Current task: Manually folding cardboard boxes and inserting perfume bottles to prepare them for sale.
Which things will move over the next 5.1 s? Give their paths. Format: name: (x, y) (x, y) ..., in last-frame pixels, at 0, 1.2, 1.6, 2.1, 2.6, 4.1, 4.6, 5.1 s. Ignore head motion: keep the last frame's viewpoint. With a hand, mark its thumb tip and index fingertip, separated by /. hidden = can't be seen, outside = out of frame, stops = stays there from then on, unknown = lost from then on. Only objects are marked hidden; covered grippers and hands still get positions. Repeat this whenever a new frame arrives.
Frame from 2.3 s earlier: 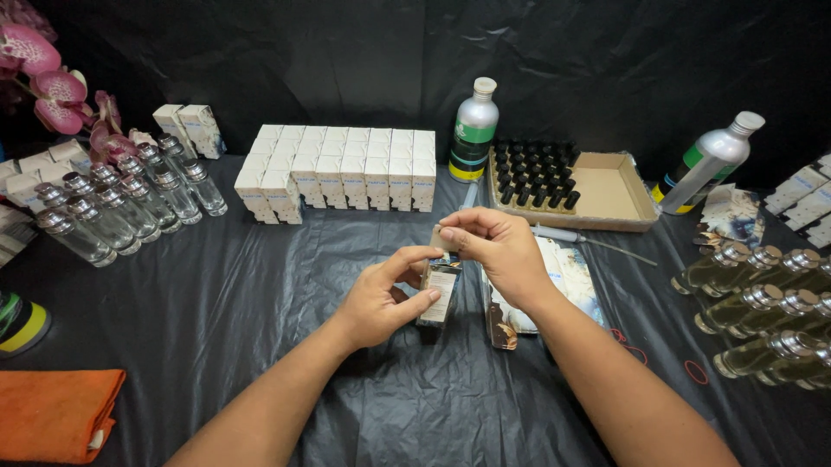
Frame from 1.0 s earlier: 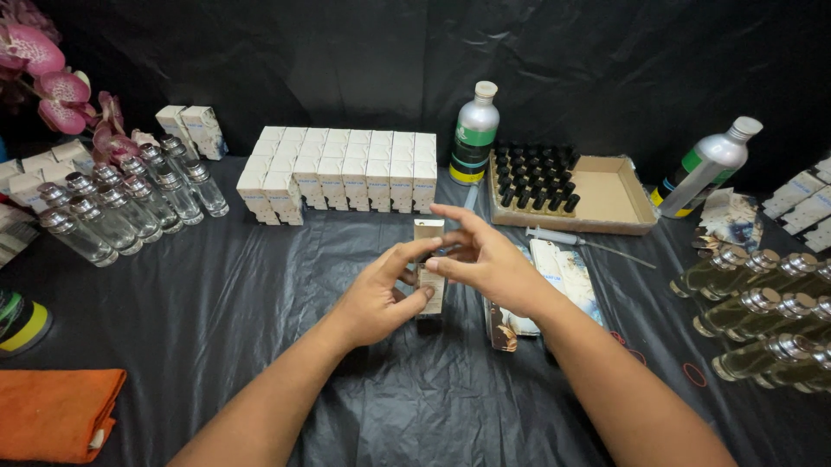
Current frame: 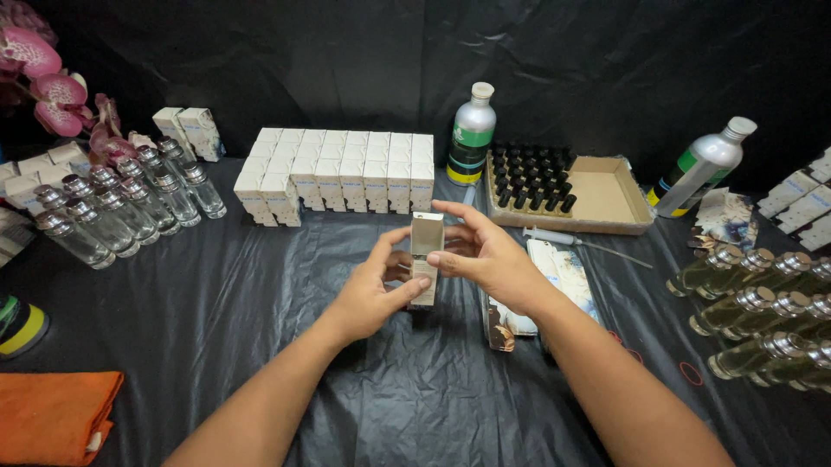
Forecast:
white patterned perfume box: (423, 276) (418, 266) (419, 264) (419, 260) (418, 261) (409, 265) stops
small black-capped perfume bottle: hidden (578, 169) (581, 166) (582, 158) (440, 202) hidden hidden hidden
left hand: (426, 283)/(415, 228) (422, 271)/(411, 239) (422, 271)/(412, 238) (421, 266)/(409, 231) (421, 268)/(410, 229) (412, 273)/(402, 234) (411, 272)/(397, 219) (415, 272)/(407, 231)
right hand: (425, 261)/(429, 207) (570, 164)/(576, 152) (570, 166)/(573, 155) (590, 146)/(595, 136) (450, 189)/(449, 165) (413, 249)/(409, 228) (414, 246)/(413, 232) (417, 249)/(422, 226)

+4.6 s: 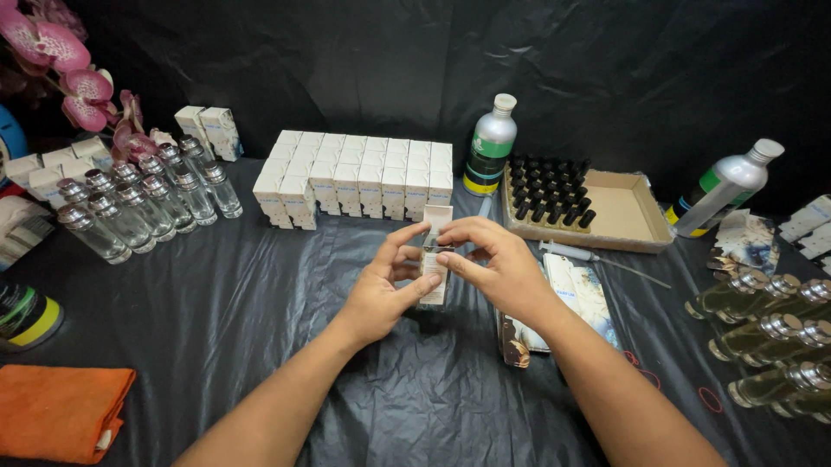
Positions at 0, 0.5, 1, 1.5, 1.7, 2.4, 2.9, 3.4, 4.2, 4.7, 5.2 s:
white patterned perfume box: (434, 272) (434, 273) (436, 281) (437, 280) (435, 276) (436, 257) (361, 231) (331, 205) stops
left hand: (433, 279)/(421, 225) (437, 279)/(431, 237) (439, 283)/(432, 242) (438, 283)/(413, 237) (438, 280)/(414, 228) (427, 271)/(413, 225) (344, 237)/(342, 216) (318, 210)/(315, 194) (348, 240)/(339, 221) stops
right hand: (440, 254)/(438, 239) (442, 257)/(448, 234) (456, 236)/(446, 228) (449, 245)/(443, 236) (445, 258)/(438, 241) (443, 272)/(430, 244) (451, 264)/(448, 225) (462, 258)/(458, 227) (460, 262)/(456, 229) (462, 262)/(457, 229) (492, 256)/(487, 225)

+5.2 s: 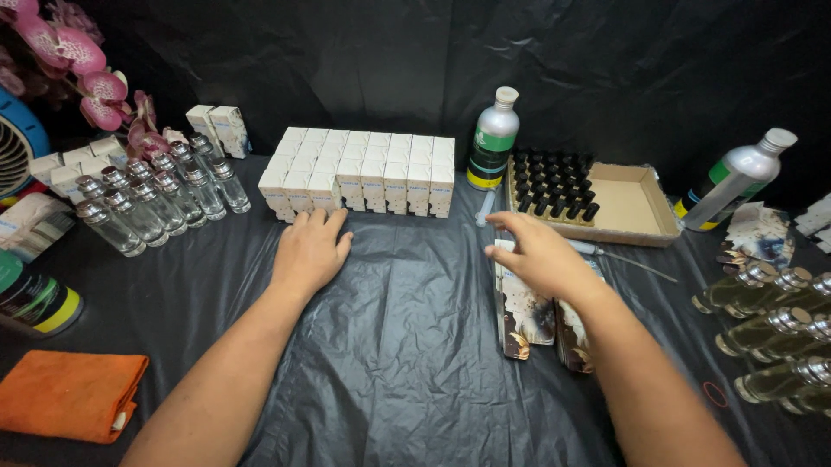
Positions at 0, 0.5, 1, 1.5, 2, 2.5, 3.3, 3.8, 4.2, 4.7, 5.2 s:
white patterned perfume box: (523, 301) (523, 301) (532, 295) (473, 261) (444, 259) (432, 251) (435, 239) (442, 244) (449, 253) (438, 240) (440, 241)
left hand: (350, 234)/(342, 215) (354, 237)/(348, 216) (405, 253)/(405, 234) (432, 265)/(432, 230) (457, 294)/(445, 245) (442, 270)/(435, 238) (446, 272)/(446, 275) (453, 281)/(452, 283) (457, 289)/(456, 290) (447, 274)/(446, 277) (447, 273)/(447, 276)
right hand: (491, 250)/(487, 219) (518, 282)/(517, 242) (522, 257)/(514, 230) (482, 237)/(485, 197) (456, 235)/(468, 193) (434, 258)/(452, 200) (436, 266)/(435, 254) (451, 249)/(447, 238) (465, 234)/(462, 228) (441, 270)/(438, 256) (444, 271)/(439, 258)

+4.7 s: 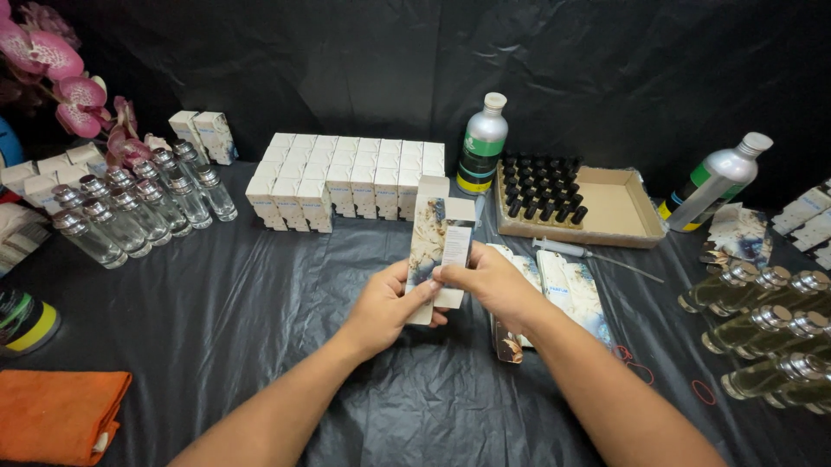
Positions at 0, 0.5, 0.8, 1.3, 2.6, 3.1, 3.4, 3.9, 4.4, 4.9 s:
white patterned perfume box: (439, 250) (440, 251) (443, 253) (444, 255) (440, 258) (436, 293) (436, 283) (432, 289) (445, 307) (451, 315)
left hand: (441, 280)/(440, 283) (442, 280)/(441, 282) (444, 284)/(444, 284) (446, 286)/(445, 288) (401, 257)/(409, 242) (389, 246)/(394, 218) (429, 281)/(401, 214) (424, 281)/(422, 237) (445, 311)/(442, 268) (450, 315)/(448, 272)
right hand: (435, 276)/(431, 262) (438, 277)/(433, 264) (438, 267)/(430, 256) (446, 262)/(438, 249) (441, 261)/(449, 207) (436, 294)/(429, 237) (442, 280)/(446, 221) (441, 288)/(439, 246) (462, 233)/(457, 210) (446, 247)/(449, 238)

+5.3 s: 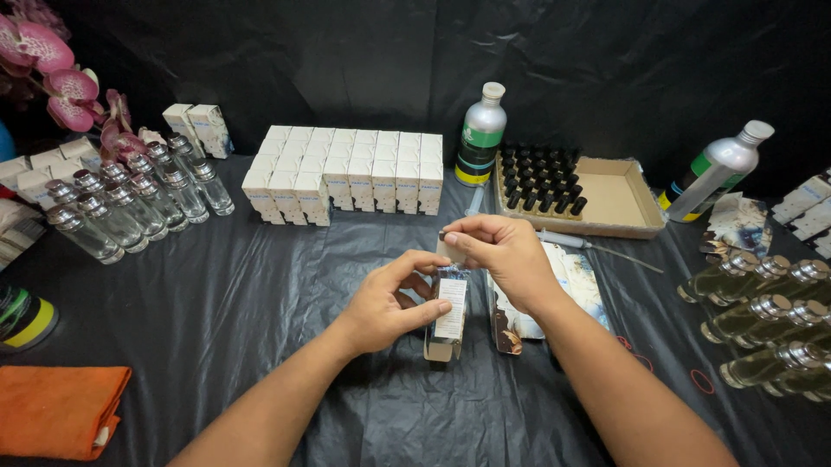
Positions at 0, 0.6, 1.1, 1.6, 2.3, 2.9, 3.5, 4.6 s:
white patterned perfume box: (448, 307) (446, 306) (445, 305) (440, 295) (438, 297) (437, 293) (417, 254) (433, 270)
left hand: (447, 306)/(445, 264) (444, 305)/(442, 263) (442, 305)/(441, 262) (437, 295)/(421, 246) (436, 294)/(420, 243) (433, 287)/(424, 236) (410, 258)/(390, 212) (428, 279)/(417, 223)
right hand: (448, 239)/(446, 228) (451, 239)/(448, 229) (453, 236)/(445, 227) (450, 241)/(437, 234) (447, 254)/(440, 244) (449, 250)/(437, 250) (434, 286)/(437, 226) (433, 266)/(434, 234)

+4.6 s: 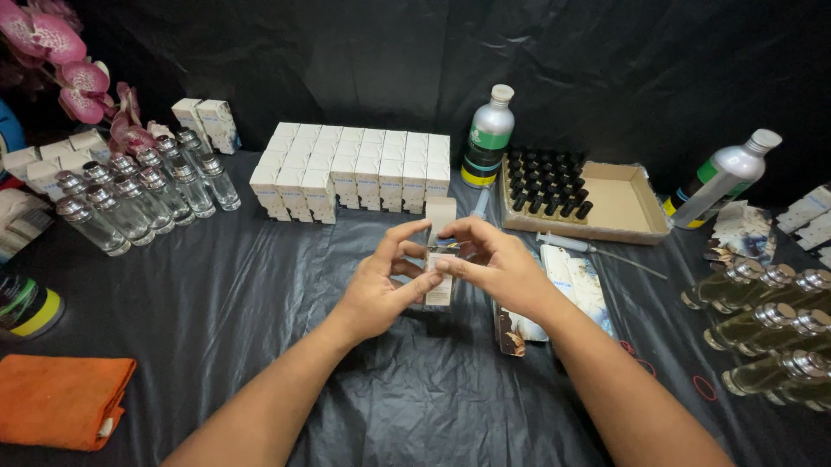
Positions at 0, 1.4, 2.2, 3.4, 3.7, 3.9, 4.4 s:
white patterned perfume box: (440, 270) (454, 300) (452, 300) (457, 302) (452, 301) (451, 301) (442, 288)
left hand: (435, 278)/(425, 222) (455, 302)/(458, 260) (449, 298)/(453, 259) (455, 304)/(459, 262) (452, 301)/(454, 260) (449, 301)/(452, 259) (441, 291)/(443, 238)
right hand: (440, 265)/(442, 234) (452, 237)/(455, 223) (459, 233)/(454, 223) (453, 237)/(455, 227) (455, 235)/(454, 225) (456, 234)/(454, 225) (461, 236)/(456, 198)

